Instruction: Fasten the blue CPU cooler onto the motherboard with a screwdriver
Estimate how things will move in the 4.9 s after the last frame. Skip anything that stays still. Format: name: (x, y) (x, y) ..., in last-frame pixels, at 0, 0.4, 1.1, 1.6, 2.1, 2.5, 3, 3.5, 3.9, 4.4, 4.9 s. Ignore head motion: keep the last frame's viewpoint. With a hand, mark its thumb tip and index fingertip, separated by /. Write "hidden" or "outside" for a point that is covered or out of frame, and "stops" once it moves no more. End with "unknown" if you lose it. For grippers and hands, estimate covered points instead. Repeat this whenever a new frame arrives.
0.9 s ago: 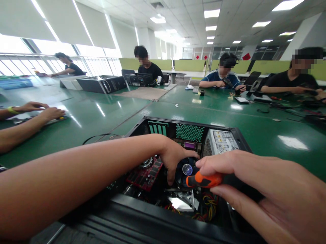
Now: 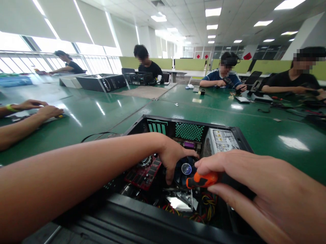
orange and black screwdriver: (197, 181) (195, 179) (196, 185) (193, 183) (219, 168) (216, 169) (217, 169) (225, 171) (212, 188) (198, 186) (200, 196)
right hand: (221, 199)/(217, 189) (213, 188)/(205, 180) (218, 209)/(213, 194) (210, 189)/(197, 190) (239, 180)/(223, 165) (239, 185)/(225, 174) (238, 187)/(233, 178) (230, 163)/(221, 164) (239, 181)/(210, 184) (224, 218)/(209, 199) (224, 208)/(210, 192)

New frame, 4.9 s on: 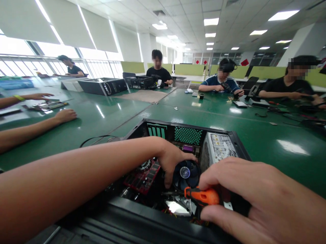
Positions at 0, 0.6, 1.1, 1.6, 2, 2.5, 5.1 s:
orange and black screwdriver: (196, 195) (195, 190) (197, 185) (198, 187) (198, 187) (198, 187) hidden
right hand: (216, 205)/(204, 191) (222, 205)/(208, 192) (221, 183)/(195, 185) (212, 179)/(196, 186) (220, 188)/(194, 194) (212, 188)/(194, 191) unknown

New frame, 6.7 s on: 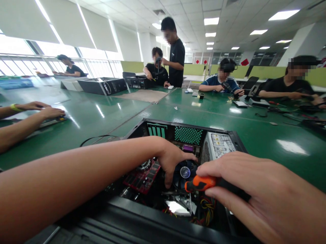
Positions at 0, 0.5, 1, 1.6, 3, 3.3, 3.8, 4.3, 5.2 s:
orange and black screwdriver: (196, 184) (195, 188) (195, 192) (198, 194) (198, 190) (199, 183) (220, 169) (214, 170) (214, 171)
right hand: (210, 184)/(212, 198) (221, 214)/(217, 201) (216, 192)/(205, 217) (212, 201)/(202, 208) (220, 186)/(206, 210) (220, 188)/(202, 186) (223, 166)/(214, 171) (218, 169)/(212, 177) (221, 166)/(218, 186)

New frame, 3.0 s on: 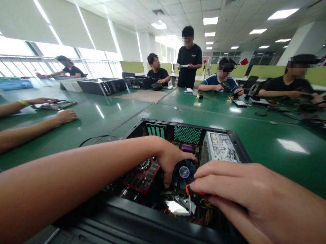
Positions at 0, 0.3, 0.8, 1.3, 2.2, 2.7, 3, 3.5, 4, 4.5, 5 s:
orange and black screwdriver: (193, 190) (194, 183) (216, 169) (210, 170) (210, 171) (208, 172) (208, 172) (199, 175) (189, 187) (182, 189) (177, 188)
left hand: (163, 187)/(195, 163) (163, 188)/(196, 167) (162, 188)/(195, 163) (162, 190)/(197, 163) (163, 191)/(197, 165) (163, 189)/(197, 167) (162, 189)/(195, 164) (157, 191)/(193, 165) (158, 188)/(191, 166) (155, 187)/(190, 165) (156, 186)/(191, 163)
right hand: (215, 185)/(200, 210) (214, 187)/(197, 186) (218, 166)/(210, 171) (214, 168)/(208, 176) (216, 166)/(213, 186) unknown

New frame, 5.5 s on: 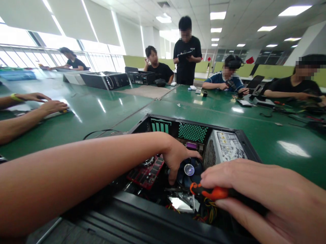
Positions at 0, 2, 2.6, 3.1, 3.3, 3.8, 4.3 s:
orange and black screwdriver: (202, 190) (223, 171) (222, 171) (206, 189) (204, 186) stops
right hand: (236, 210)/(227, 190) (233, 173)/(223, 168) (240, 186)/(225, 173) (240, 192)/(228, 180) (240, 195)/(228, 183) (241, 200)/(228, 187) (238, 203)/(225, 189)

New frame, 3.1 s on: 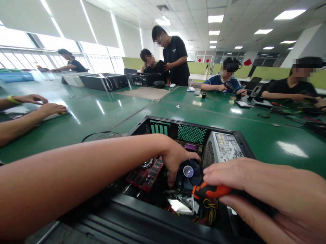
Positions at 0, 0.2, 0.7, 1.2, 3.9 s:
right hand: (237, 193)/(226, 182) (238, 197)/(226, 185) (239, 202)/(226, 189) (236, 205)/(223, 191) unknown

